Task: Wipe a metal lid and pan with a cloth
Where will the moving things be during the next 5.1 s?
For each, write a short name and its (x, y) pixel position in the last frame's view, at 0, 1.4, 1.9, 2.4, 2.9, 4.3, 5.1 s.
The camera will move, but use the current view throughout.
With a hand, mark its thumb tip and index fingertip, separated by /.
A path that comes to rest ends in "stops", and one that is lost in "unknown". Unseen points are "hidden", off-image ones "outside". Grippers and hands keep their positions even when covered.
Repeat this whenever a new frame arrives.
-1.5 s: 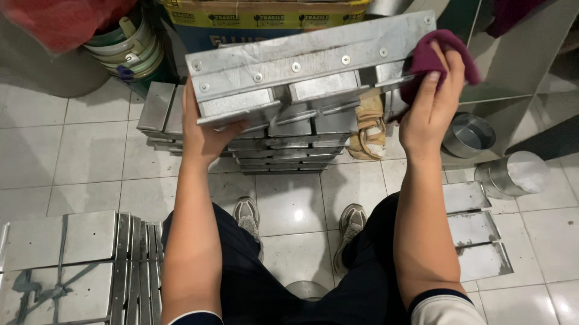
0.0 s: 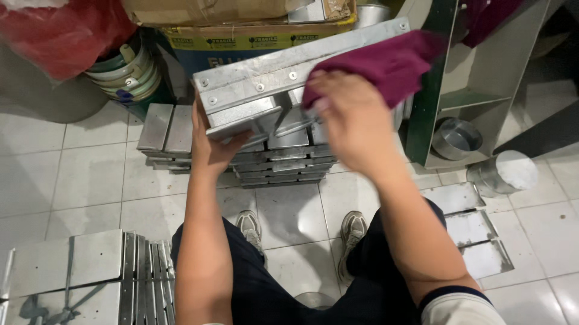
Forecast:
metal triple loaf pan with lids: (303, 79) (311, 81) (313, 81) (317, 85) (317, 114) (299, 115) (298, 110)
maroon cloth: (380, 68) (415, 70) (394, 55) (349, 57) (419, 78) (373, 140) (331, 139)
left hand: (253, 136)/(198, 91) (254, 138)/(208, 92) (257, 140)/(210, 92) (257, 144)/(210, 96) (259, 157)/(219, 109) (220, 157)/(227, 129) (253, 146)/(227, 135)
right hand: (319, 108)/(309, 92) (437, 52)/(433, 69) (346, 64)/(344, 47) (281, 74)/(264, 68) (430, 46)/(412, 64) (388, 134)/(385, 136) (295, 163)/(288, 143)

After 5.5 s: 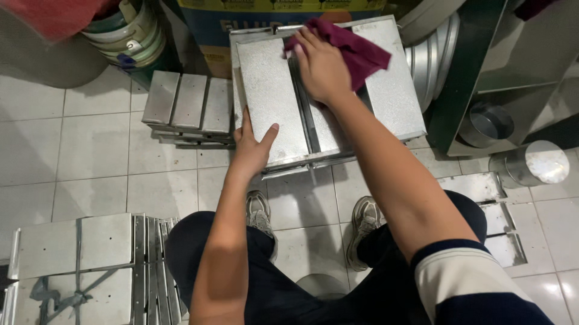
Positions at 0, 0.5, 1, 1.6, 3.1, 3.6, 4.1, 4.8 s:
maroon cloth: (344, 50) (305, 108) (413, 134) (395, 108) (322, 45) (326, 71) (326, 59) (293, 112)
left hand: (276, 130)/(246, 112) (241, 125)/(245, 122) (253, 121)/(249, 117) (267, 121)/(248, 116) (267, 124)/(248, 115) (262, 123)/(243, 112) (261, 124)/(242, 112) (248, 120)/(248, 114)
right hand: (296, 50)/(294, 36) (265, 147)/(251, 128) (430, 133)/(413, 119) (369, 130)/(362, 111) (301, 63)/(295, 40) (299, 93)/(308, 57) (304, 70)/(303, 45) (278, 150)/(268, 133)

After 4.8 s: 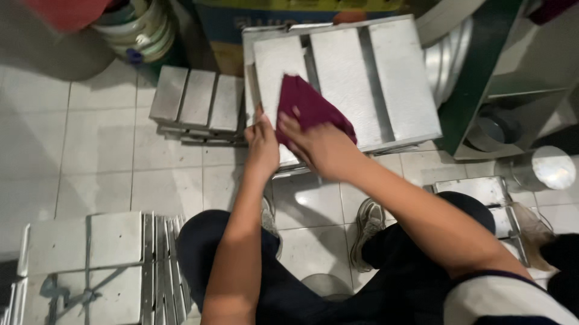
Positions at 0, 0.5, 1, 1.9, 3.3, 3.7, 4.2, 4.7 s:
maroon cloth: (309, 110) (423, 94) (400, 37) (372, 106) (361, 114) (341, 49) (294, 38) (404, 68)
right hand: (294, 149)/(283, 131) (383, 117)/(396, 86) (398, 30)/(420, 17) (341, 146)/(339, 113) (335, 142)/(338, 110) (318, 59)/(325, 29) (276, 69)/(266, 47) (404, 78)/(409, 52)

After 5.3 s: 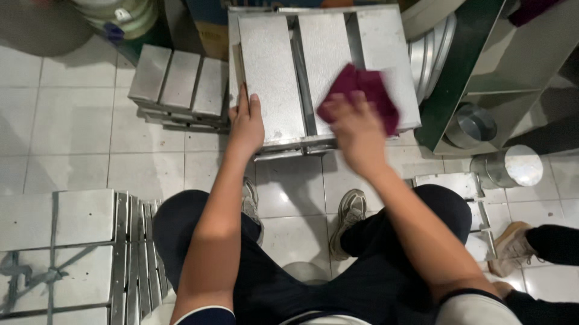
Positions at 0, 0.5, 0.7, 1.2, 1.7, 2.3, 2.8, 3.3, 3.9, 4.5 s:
metal triple loaf pan with lids: (326, 77) (330, 76) (328, 76) (327, 74) (336, 79) (357, 61) (366, 48) (381, 45) (386, 66) (395, 71)
maroon cloth: (359, 97) (395, 94) (397, 96) (392, 55) (413, 79) (464, 85) (448, 80) (523, 50) (368, 73) (408, 68)
left hand: (254, 102)/(244, 95) (260, 102)/(246, 92) (257, 102)/(244, 92) (258, 97)/(243, 88) (275, 102)/(247, 87) (280, 118)/(225, 63) (286, 111)/(231, 55) (296, 105)/(236, 43) (299, 127)/(246, 68) (301, 124)/(266, 70)
right hand: (333, 128)/(328, 121) (370, 117)/(383, 94) (368, 124)/(371, 101) (389, 48)/(402, 56) (417, 53)/(398, 70) (490, 79)/(474, 54) (486, 58)/(453, 49) (538, 70)/(518, 45) (332, 145)/(329, 98) (368, 120)/(364, 77)

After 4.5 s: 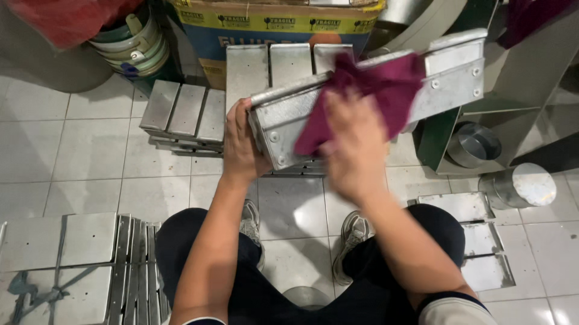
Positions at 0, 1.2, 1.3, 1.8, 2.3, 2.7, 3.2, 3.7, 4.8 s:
metal triple loaf pan with lids: (366, 99) (363, 104) (363, 99) (351, 108) (348, 121) (364, 131) (556, 138) (558, 211) (499, 226)
maroon cloth: (364, 99) (448, 73) (386, 93) (455, 72) (447, 136) (439, 157) (508, 191) (513, 286) (463, 298)
left hand: (284, 150)/(247, 103) (288, 156)/(249, 113) (286, 153)/(247, 115) (290, 157)/(249, 116) (286, 163)/(259, 139) (302, 175)/(286, 150) (499, 204)/(523, 167) (560, 240)/outside (486, 291)/(512, 305)
right hand: (331, 147)/(327, 108) (402, 126)/(404, 86) (345, 152)/(340, 111) (429, 121)/(438, 88) (456, 101)/(445, 108) (452, 116)/(447, 118) (527, 181)/(542, 168) outside/(561, 269) (525, 298)/(487, 279)

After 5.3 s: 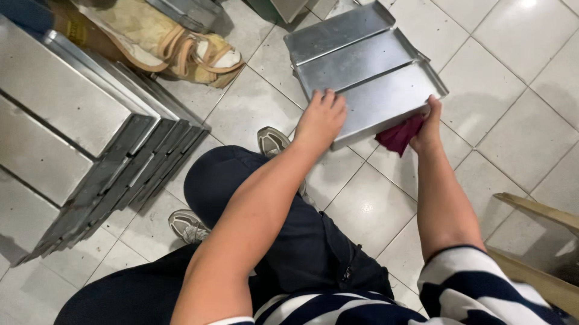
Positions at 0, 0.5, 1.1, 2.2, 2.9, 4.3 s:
metal triple loaf pan with lids: (366, 72) (373, 77) (361, 78) (384, 65) (369, 57) (370, 55)
maroon cloth: (400, 135) (409, 135) (376, 174) (383, 155) (371, 138) (395, 123)
left hand: (338, 124)/(345, 115) (319, 140)/(324, 129) (314, 153)/(320, 145) (321, 144)/(324, 144) (325, 151)/(325, 140) (328, 154)/(329, 139)
right hand: (432, 94)/(411, 98) (444, 91)/(434, 106) (371, 141)/(372, 145) (400, 127)/(392, 136) (396, 108)/(381, 115) (351, 114)/(363, 96)

